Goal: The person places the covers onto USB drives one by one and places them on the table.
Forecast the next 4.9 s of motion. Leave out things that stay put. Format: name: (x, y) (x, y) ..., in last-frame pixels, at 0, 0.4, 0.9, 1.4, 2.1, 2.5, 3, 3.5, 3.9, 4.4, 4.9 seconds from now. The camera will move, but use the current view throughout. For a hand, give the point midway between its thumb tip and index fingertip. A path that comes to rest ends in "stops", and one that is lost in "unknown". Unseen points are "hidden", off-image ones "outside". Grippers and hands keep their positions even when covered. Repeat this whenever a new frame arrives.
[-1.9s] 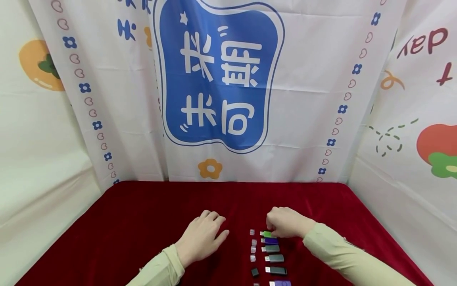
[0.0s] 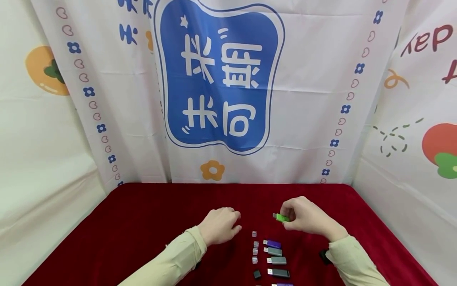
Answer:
green USB drive: (281, 218) (282, 216) (284, 214) (285, 212) (285, 214) (285, 214) (285, 213) (287, 210) (285, 208) stops
clear USB cap: (254, 234) (254, 234) (254, 234) (256, 233) hidden hidden hidden (258, 206) (257, 201) (257, 204) (261, 207)
left hand: (233, 224) (241, 226) (249, 231) (252, 234) (251, 236) (248, 236) (248, 229) (254, 207) (253, 204) (254, 206) (258, 210)
right hand: (277, 223) (277, 221) (280, 218) (281, 217) (280, 218) (280, 218) (281, 218) (282, 214) (282, 213) (280, 212) (277, 213)

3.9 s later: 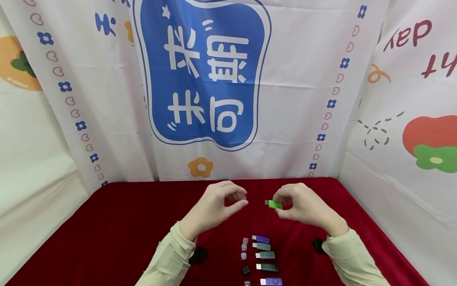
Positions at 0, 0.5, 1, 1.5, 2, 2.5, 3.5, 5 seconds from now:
green USB drive: (273, 204) (272, 205) (270, 206) (266, 209) (264, 212) (263, 211) (263, 210) (261, 213)
clear USB cap: (245, 199) (245, 202) (249, 205) (252, 208) (254, 211) stops
left hand: (241, 201) (241, 203) (246, 207) (248, 210) (248, 213) (250, 215) (246, 214) (242, 211)
right hand: (270, 209) (268, 208) (265, 209) (261, 213) (259, 215) (258, 215) (258, 214) (255, 217)

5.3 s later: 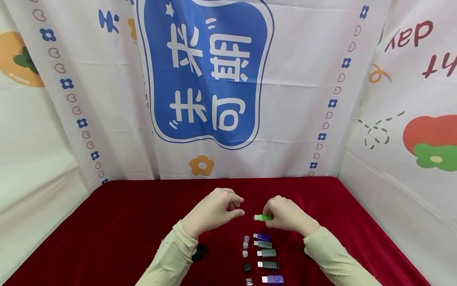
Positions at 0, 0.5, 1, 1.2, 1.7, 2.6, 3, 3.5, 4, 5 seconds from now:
dark blue-purple USB drive: (263, 237) (263, 237) (263, 237) (263, 237) (263, 237) (259, 238) (261, 225) (273, 209) (278, 205) (276, 207)
left hand: (238, 209) (236, 212) (235, 213) (235, 215) (235, 218) (235, 221) (234, 222) (235, 223) (239, 232) (240, 239)
right hand: (259, 220) (260, 224) (261, 224) (259, 229) (256, 235) (257, 238) (256, 227) (269, 213) (274, 208) (270, 211)

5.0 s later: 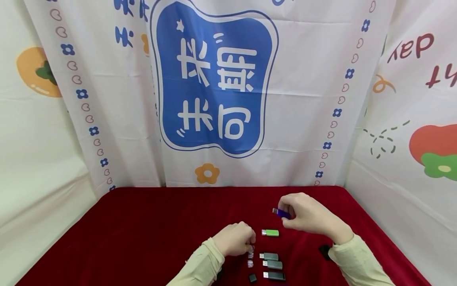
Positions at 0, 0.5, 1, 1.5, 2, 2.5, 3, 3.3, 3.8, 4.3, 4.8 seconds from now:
clear USB cap: (252, 248) (252, 248) (252, 248) (252, 248) (253, 248) (251, 243) (253, 220) (263, 213) stops
left hand: (246, 247) (247, 248) (247, 250) (248, 251) (248, 251) (244, 244) (248, 223) (259, 217) stops

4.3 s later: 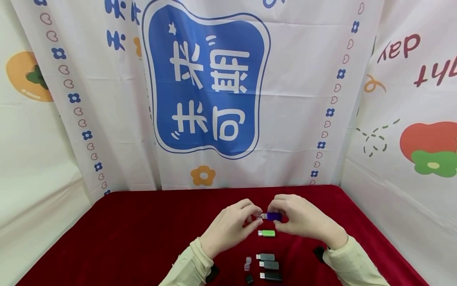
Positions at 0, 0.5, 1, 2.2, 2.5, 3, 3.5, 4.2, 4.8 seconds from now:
dark blue-purple USB drive: (272, 216) (271, 217) (268, 217) (265, 214) (265, 213) (264, 217) (265, 222) (266, 236) (266, 238)
clear USB cap: (260, 216) (260, 217) (260, 217) (257, 214) (256, 213) (256, 217) (257, 222) (260, 237) (261, 238)
left hand: (256, 219) (256, 219) (255, 218) (251, 218) (250, 217) (249, 220) (250, 224) (247, 224) (246, 227)
right hand: (265, 219) (264, 220) (261, 220) (258, 216) (257, 217) (257, 220) (258, 225) (261, 236) (262, 238)

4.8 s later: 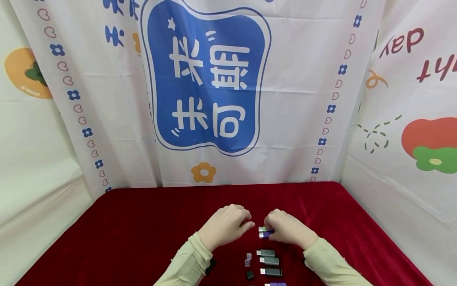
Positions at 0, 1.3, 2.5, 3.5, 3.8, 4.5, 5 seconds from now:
gray USB drive: (266, 253) (266, 253) (264, 254) (265, 247) (269, 235) (284, 213) (284, 213)
left hand: (246, 224) (243, 228) (242, 229) (242, 235) (242, 239) (242, 257) (245, 259)
right hand: (262, 235) (261, 246) (262, 253) (265, 247) (268, 236) (281, 217) (280, 217)

